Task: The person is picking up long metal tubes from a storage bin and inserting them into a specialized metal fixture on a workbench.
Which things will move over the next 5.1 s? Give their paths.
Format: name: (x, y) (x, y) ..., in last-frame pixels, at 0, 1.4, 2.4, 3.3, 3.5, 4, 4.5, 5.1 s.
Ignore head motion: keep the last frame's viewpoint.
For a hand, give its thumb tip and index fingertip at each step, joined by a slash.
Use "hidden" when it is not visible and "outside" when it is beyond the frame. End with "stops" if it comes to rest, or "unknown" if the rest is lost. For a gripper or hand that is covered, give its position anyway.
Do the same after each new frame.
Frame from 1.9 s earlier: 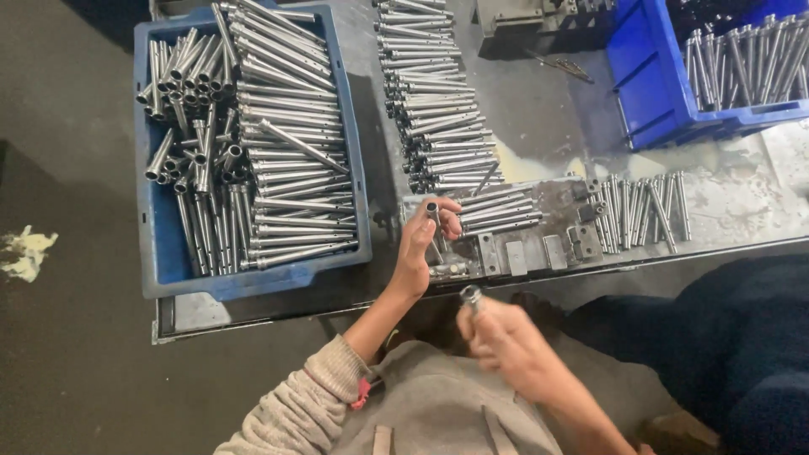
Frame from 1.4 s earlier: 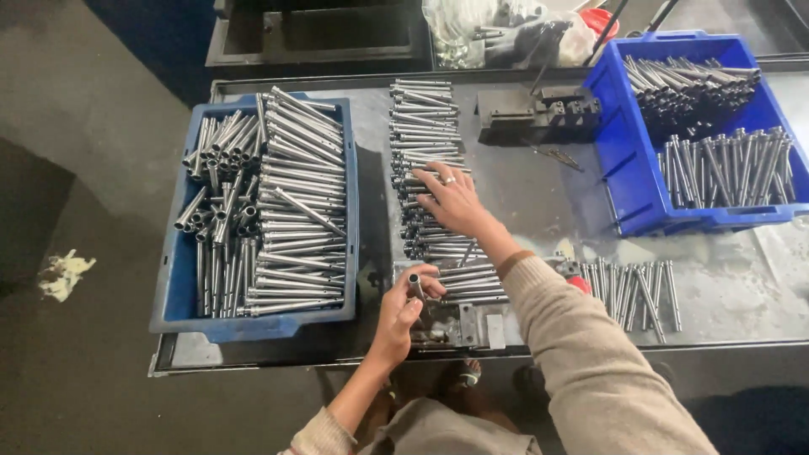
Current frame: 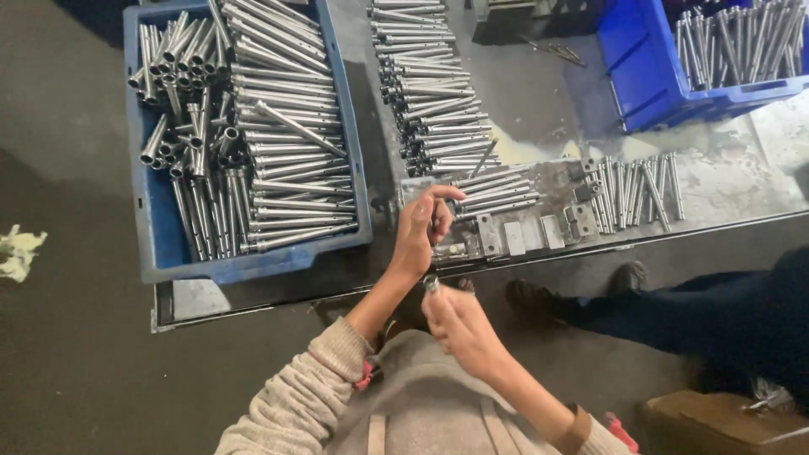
steel tube: (432, 231) (486, 226) (542, 243) hidden hidden hidden hidden hidden
bundle of steel tubes: hidden hidden hidden hidden hidden (228, 206) (222, 198) (284, 183)
left hand: (427, 196)/(462, 197) (439, 220)/(462, 184) (298, 232)/(302, 217) (250, 195)/(197, 194) (241, 201)/(198, 184) (258, 197)/(231, 198) (250, 190)/(222, 205) (339, 194)/(315, 164)
right hand: (433, 289)/(432, 322) (477, 226)/(467, 238) (513, 243)/(508, 241) (653, 174)/(672, 156) (644, 169)/(645, 160) (585, 191)/(577, 188) (588, 218)/(583, 214) (523, 238)/(512, 234)

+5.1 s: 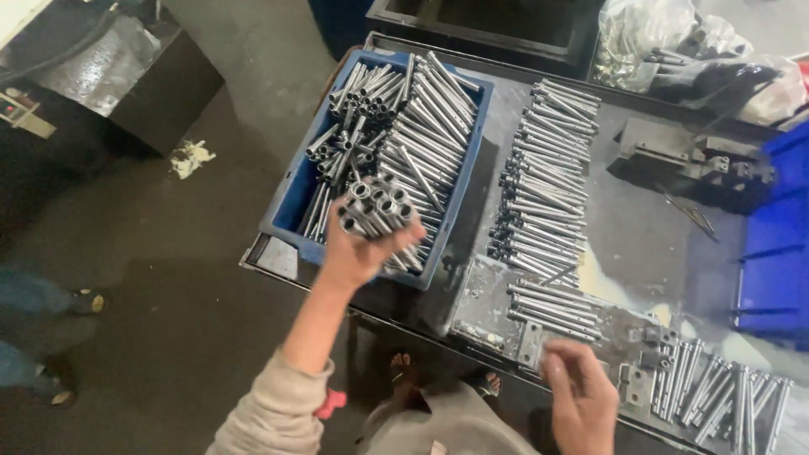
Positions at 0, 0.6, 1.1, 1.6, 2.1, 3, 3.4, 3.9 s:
bundle of steel tubes: (378, 212) (485, 288) (480, 293) (487, 295) (480, 291) (497, 297) (479, 286) (477, 286)
steel tube: hidden (571, 330) (465, 373) (464, 382) (451, 369) hidden hidden hidden
steel tube: hidden hidden hidden hidden hidden (522, 310) (462, 389) (459, 381)
left hand: (410, 239)/(407, 209) (517, 309)/(510, 285) (509, 318)/(507, 291) (507, 318)/(509, 280) (505, 310)/(501, 293) (526, 309)/(518, 298) (508, 300)/(498, 296) (510, 305)/(501, 296)
right hand: (552, 360)/(545, 350) (565, 339)/(548, 334) (469, 359)/(446, 367) (476, 347)/(461, 362) (444, 371)/(452, 396) (518, 328)/(512, 321) (472, 355)/(456, 377) (473, 346)/(456, 366)

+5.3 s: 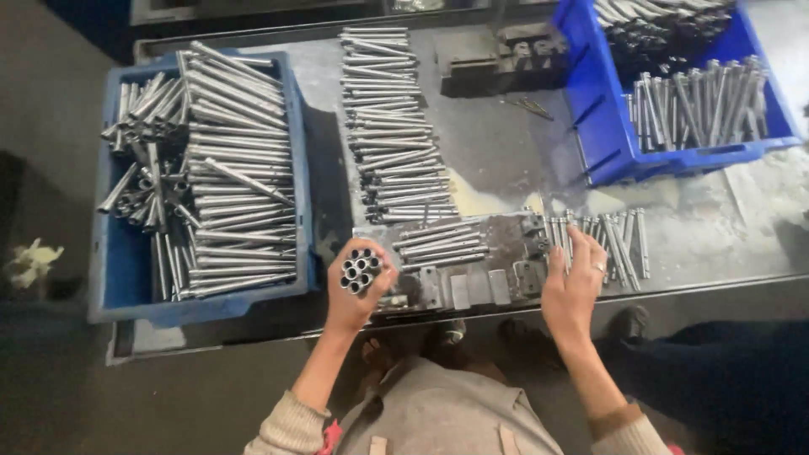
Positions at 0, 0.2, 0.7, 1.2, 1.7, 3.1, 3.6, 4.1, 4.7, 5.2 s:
bundle of steel tubes: (362, 272) (373, 276) (359, 265) (364, 262) (361, 267) (349, 264) (367, 268) (356, 269) (352, 269) (344, 265)
steel tube: hidden (411, 272) (386, 349) (459, 317) (485, 322) hidden hidden hidden hidden hidden
steel tube: hidden hidden hidden hidden hidden (383, 352) (485, 292) (537, 302) hidden hidden
steel tube: hidden hidden hidden hidden hidden hidden hidden hidden (428, 271) (381, 354)
left hand: (397, 267)/(383, 256) (410, 284)/(396, 264) (391, 266)/(384, 263) (391, 261)/(387, 256) (391, 260)/(378, 257) (384, 265)/(376, 268) (395, 268)/(390, 261) (389, 255)/(389, 254) (386, 259)/(388, 255) (376, 256)/(377, 260)
right hand: (559, 251)/(569, 227) (403, 284)/(395, 272) (387, 318)/(371, 340) (449, 322)/(445, 310) (452, 329)/(454, 324) (381, 308)/(370, 333) (456, 290)/(456, 280) (502, 296)/(502, 292) (421, 274)/(412, 283) (379, 318)/(372, 347)

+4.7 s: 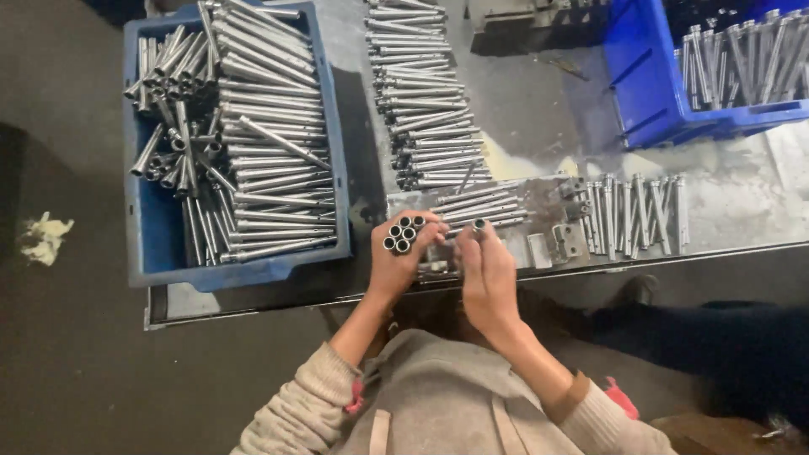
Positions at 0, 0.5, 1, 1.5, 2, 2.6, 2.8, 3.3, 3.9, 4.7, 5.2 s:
steel tube: (479, 236) (427, 319) (524, 263) (640, 208) hidden hidden hidden hidden hidden hidden hidden
steel tube: hidden hidden hidden hidden (477, 230) (400, 340) (483, 291) (522, 269) (566, 277) hidden hidden
steel tube: hidden hidden hidden hidden hidden hidden hidden hidden hidden (426, 307) (403, 329)
left hand: (439, 224)/(439, 220) (427, 220)/(427, 225) (437, 220)/(438, 224) (435, 222)/(439, 216) (445, 234)/(446, 214) (422, 225)/(425, 194) (427, 224)/(431, 198) (426, 215)/(429, 198) (421, 212)/(424, 198) (428, 223)/(438, 221) (423, 217)/(432, 209)
right hand: (473, 239)/(460, 249) (423, 285)/(418, 312) (491, 272)/(493, 268) (620, 210)/(642, 186) (467, 234)/(457, 246) (390, 337)/(400, 356) (476, 298)/(472, 281) (487, 270)/(492, 268) (529, 279)/(529, 272) (425, 290)/(410, 308) (396, 328)/(407, 342)

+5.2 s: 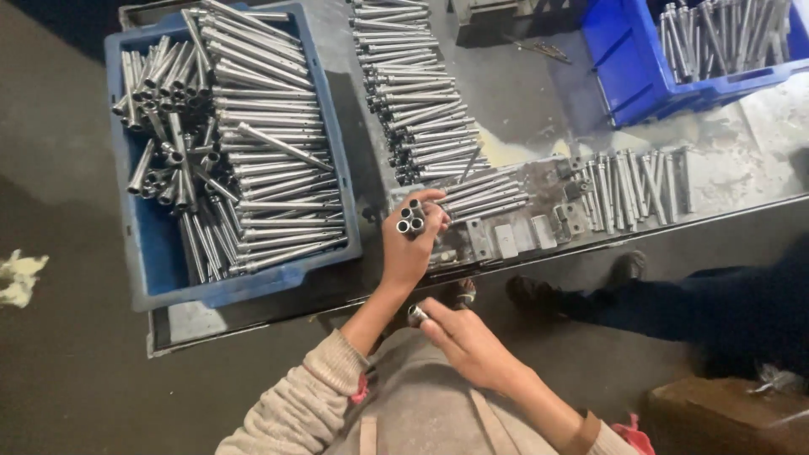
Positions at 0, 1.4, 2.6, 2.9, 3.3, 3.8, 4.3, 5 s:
bundle of steel tubes: (412, 219) (412, 224) (412, 219) (406, 228) (384, 241) (426, 246) (397, 234) (408, 229)
steel tube: hidden (494, 225) (449, 311) (513, 340) (598, 247) hidden hidden hidden
left hand: (438, 207)/(445, 198) (438, 206)/(449, 193) (429, 208)/(440, 185) (418, 216)/(430, 195) (370, 211)/(381, 189) (446, 237)/(457, 213) (416, 218)/(440, 210) (395, 219)/(441, 202)
right hand: (422, 321)/(431, 334) (488, 229)/(477, 241) (446, 275)/(437, 300) (510, 317)/(497, 327) (620, 234)/(605, 244) (474, 260)/(472, 242) (432, 287)/(416, 306) (429, 283)/(420, 306)

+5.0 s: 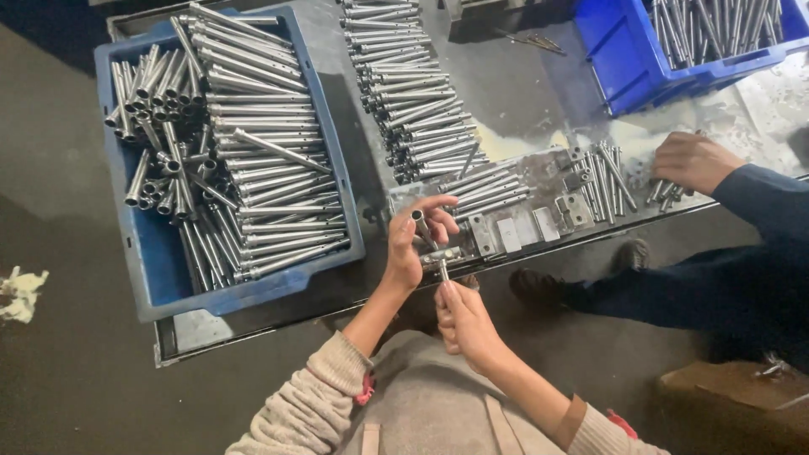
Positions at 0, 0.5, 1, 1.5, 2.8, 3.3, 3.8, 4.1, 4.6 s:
bundle of steel tubes: (423, 227) (425, 226) (433, 223) (440, 221) hidden hidden hidden hidden hidden
steel tube: (449, 293) (439, 295) (533, 238) (636, 182) hidden hidden hidden hidden hidden
steel tube: hidden hidden hidden hidden (454, 294) (532, 236) (615, 172) hidden hidden
steel tube: hidden hidden hidden hidden hidden hidden (436, 234) (456, 231) (458, 310)
left hand: (411, 218)/(455, 199) (417, 216)/(457, 201) (427, 215)/(460, 193) (427, 220)/(438, 180) (425, 223)/(463, 218) (433, 206)/(461, 205) (412, 220)/(453, 212) (467, 223)/(460, 191) (409, 212)/(448, 200)
right hand: (445, 281)/(437, 304) (436, 295)/(444, 324) (504, 245)/(503, 242) (624, 178)/(620, 170) (451, 284)/(454, 314) (504, 247)/(503, 241) (613, 176)/(608, 159) (462, 254)/(454, 222) (450, 278)/(442, 303)

